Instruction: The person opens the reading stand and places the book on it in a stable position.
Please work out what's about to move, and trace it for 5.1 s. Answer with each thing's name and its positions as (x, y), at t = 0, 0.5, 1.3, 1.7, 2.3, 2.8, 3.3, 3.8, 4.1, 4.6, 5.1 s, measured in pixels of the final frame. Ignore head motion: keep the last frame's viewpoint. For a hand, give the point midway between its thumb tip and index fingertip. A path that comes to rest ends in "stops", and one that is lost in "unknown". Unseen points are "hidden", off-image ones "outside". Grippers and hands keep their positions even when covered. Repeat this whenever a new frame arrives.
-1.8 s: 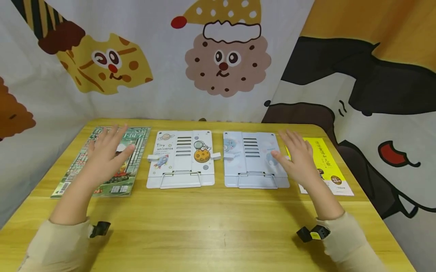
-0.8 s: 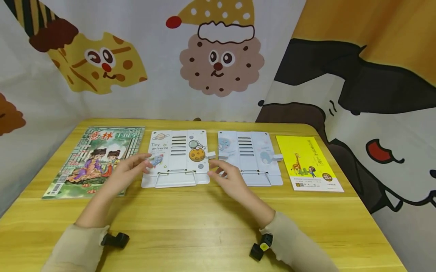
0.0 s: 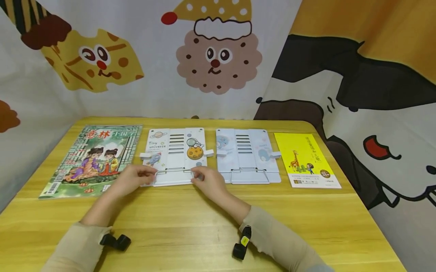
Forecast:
white space-print book stand: (175, 156) (175, 156) (176, 156) (176, 157) (176, 157) (176, 157) (176, 156) (175, 150) (172, 148) (171, 149) (169, 151)
left hand: (156, 175) (157, 176) (156, 178) (150, 157) (150, 135) (151, 137) (153, 139) (149, 130) (145, 127) (144, 126) (147, 119)
right hand: (192, 175) (191, 174) (191, 175) (200, 152) (201, 135) (200, 136) (199, 139) (200, 132) (202, 131) (199, 138) (196, 143)

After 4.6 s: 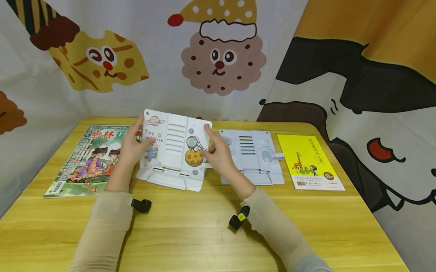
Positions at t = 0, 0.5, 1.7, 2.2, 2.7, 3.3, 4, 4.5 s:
white space-print book stand: (175, 150) (173, 151) (166, 161) (167, 164) (169, 164) (169, 166) (171, 167) (176, 166)
left hand: (149, 126) (152, 119) (157, 116) (153, 115) (153, 115) (157, 116) (163, 116) (180, 117)
right hand: (203, 138) (201, 144) (171, 173) (188, 163) (194, 171) (194, 179) (197, 176) (196, 175)

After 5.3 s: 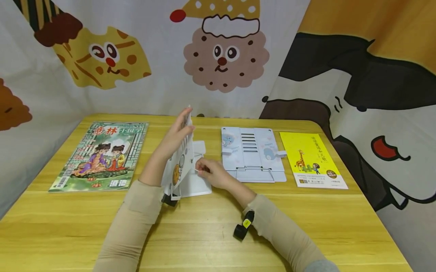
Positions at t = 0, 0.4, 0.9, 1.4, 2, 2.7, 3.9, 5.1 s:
white space-print book stand: (183, 160) (184, 161) (183, 160) (181, 159) (179, 154) (178, 145) (179, 137) (179, 137)
left hand: (193, 116) (193, 116) (192, 114) (191, 112) (167, 113) (155, 113) (116, 121) (72, 153)
right hand: (198, 172) (198, 173) (203, 149) (187, 159) (207, 143) (208, 123) (205, 117) (125, 177)

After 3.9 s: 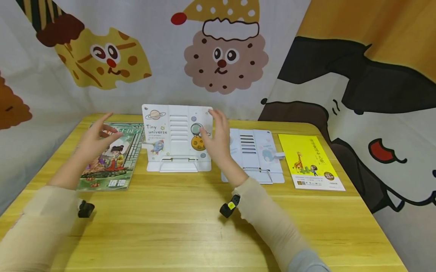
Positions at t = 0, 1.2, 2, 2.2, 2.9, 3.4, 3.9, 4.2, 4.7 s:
green illustrated magazine: (109, 157) (109, 157) (99, 159) (98, 160) (89, 162) (83, 159) (79, 155) (73, 143) (84, 116)
left hand: (116, 121) (71, 153) (72, 156) (73, 157) (56, 164) (41, 165) (33, 165) (23, 158) (33, 137)
right hand: (204, 118) (124, 177) (122, 175) (121, 176) (119, 178) (118, 175) (117, 175) (119, 165) (140, 144)

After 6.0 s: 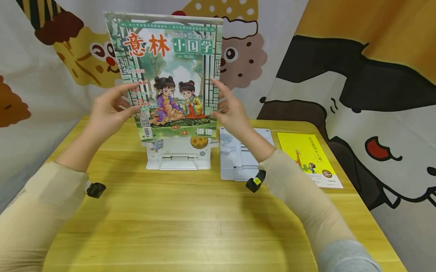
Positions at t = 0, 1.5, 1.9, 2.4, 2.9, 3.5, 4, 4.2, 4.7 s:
green illustrated magazine: (170, 79) (180, 102) (178, 114) (177, 118) stops
left hand: (139, 95) (151, 111) (152, 122) (150, 123) (161, 123) (215, 140) (235, 157) (235, 165) (237, 173)
right hand: (211, 97) (211, 115) (208, 124) (207, 126) (224, 127) (256, 144) (267, 157) (269, 165) (270, 173)

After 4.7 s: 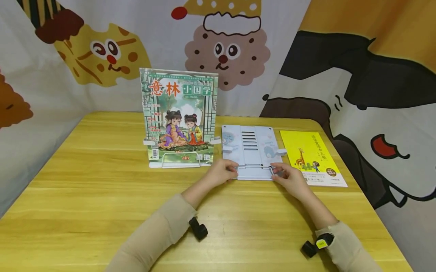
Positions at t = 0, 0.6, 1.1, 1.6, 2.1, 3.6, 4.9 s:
pale blue book stand: (252, 152) (252, 152) (252, 152) (253, 152) (252, 152) (254, 155) (261, 153)
left hand: (240, 172) (240, 172) (241, 171) (242, 172) (241, 159) (234, 145) (241, 142)
right hand: (273, 171) (272, 171) (273, 171) (274, 171) (282, 158) (275, 145) (286, 135)

